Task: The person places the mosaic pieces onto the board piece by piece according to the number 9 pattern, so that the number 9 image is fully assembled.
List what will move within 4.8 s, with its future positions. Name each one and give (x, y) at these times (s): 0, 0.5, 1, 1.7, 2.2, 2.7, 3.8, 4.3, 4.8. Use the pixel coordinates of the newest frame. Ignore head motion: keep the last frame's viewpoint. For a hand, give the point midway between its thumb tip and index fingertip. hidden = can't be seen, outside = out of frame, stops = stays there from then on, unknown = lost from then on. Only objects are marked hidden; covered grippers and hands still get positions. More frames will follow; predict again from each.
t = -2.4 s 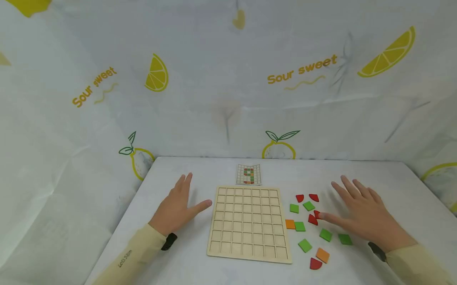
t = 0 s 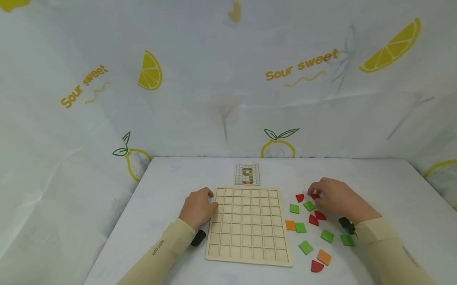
red quarter-circle tile: (315, 196) (319, 199) (318, 197) (303, 193) (250, 191) (238, 198) stops
right hand: (320, 201) (327, 202) (328, 201) (310, 198) (256, 194) (244, 201) (244, 203) (249, 201) (294, 205)

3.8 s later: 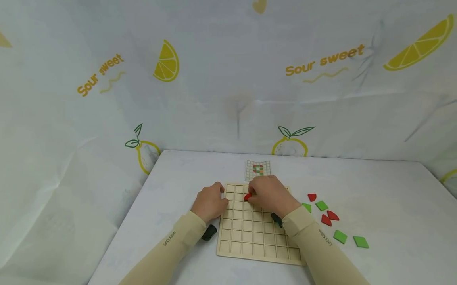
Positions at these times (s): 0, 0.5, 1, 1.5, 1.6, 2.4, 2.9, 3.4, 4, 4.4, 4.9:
green square tile: (321, 206) (321, 206) (322, 206) (323, 206) (323, 206) (322, 204) (322, 204) (302, 195) (264, 195) (259, 196) (258, 197)
right hand: (255, 200) (260, 199) (307, 205) (329, 211) (330, 211) (333, 209) (332, 209) (310, 201) (272, 197) (268, 198) (268, 201)

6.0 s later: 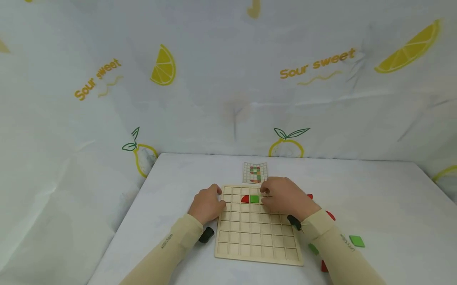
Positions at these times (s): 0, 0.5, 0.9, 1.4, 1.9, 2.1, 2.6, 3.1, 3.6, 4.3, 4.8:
green square tile: (304, 208) (304, 208) (304, 208) (299, 205) (278, 198) (266, 198) (247, 204) (245, 207) stops
right hand: (269, 198) (306, 208) (311, 213) (307, 209) (284, 201) (274, 200) (254, 207) (255, 208) (253, 208) (260, 205) (304, 197)

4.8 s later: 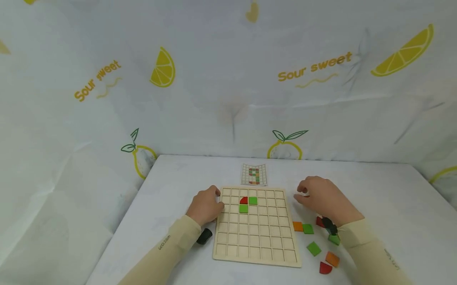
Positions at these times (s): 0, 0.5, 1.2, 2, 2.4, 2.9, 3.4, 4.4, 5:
red quarter-circle tile: (306, 199) (307, 199) (306, 198) (302, 197) (286, 194) (267, 196) (262, 200) stops
right hand: (302, 198) (317, 203) (312, 202) (309, 202) (292, 199) (273, 200) (270, 204) stops

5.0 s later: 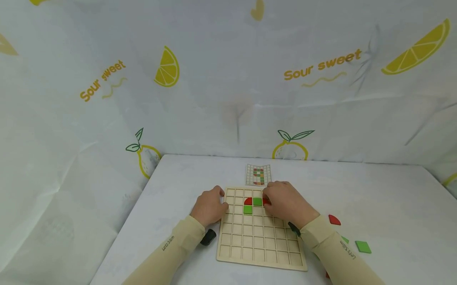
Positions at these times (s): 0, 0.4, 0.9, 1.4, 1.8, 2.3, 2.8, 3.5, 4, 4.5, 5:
green square tile: hidden hidden hidden hidden hidden (362, 244) (363, 247) (320, 221) (281, 210) (269, 210) (267, 210)
right hand: (274, 205) (274, 205) (274, 205) (287, 203) (328, 219) (363, 247) (372, 254) (328, 227) (288, 215) (278, 212) (277, 213)

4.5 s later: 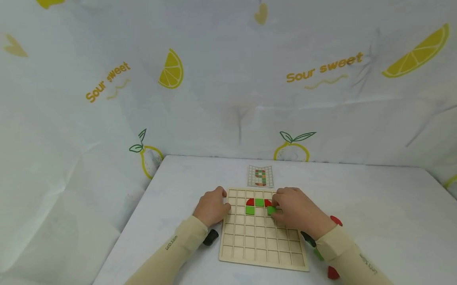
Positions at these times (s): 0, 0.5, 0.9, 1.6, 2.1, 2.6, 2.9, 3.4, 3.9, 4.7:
red quarter-circle tile: (336, 221) (336, 221) (336, 221) (336, 221) (336, 221) (336, 221) (336, 221) (336, 221) (348, 227) (351, 228)
right hand: (280, 213) (279, 214) (278, 215) (278, 214) (279, 212) (313, 214) (334, 224) (336, 226) (355, 232) (357, 233)

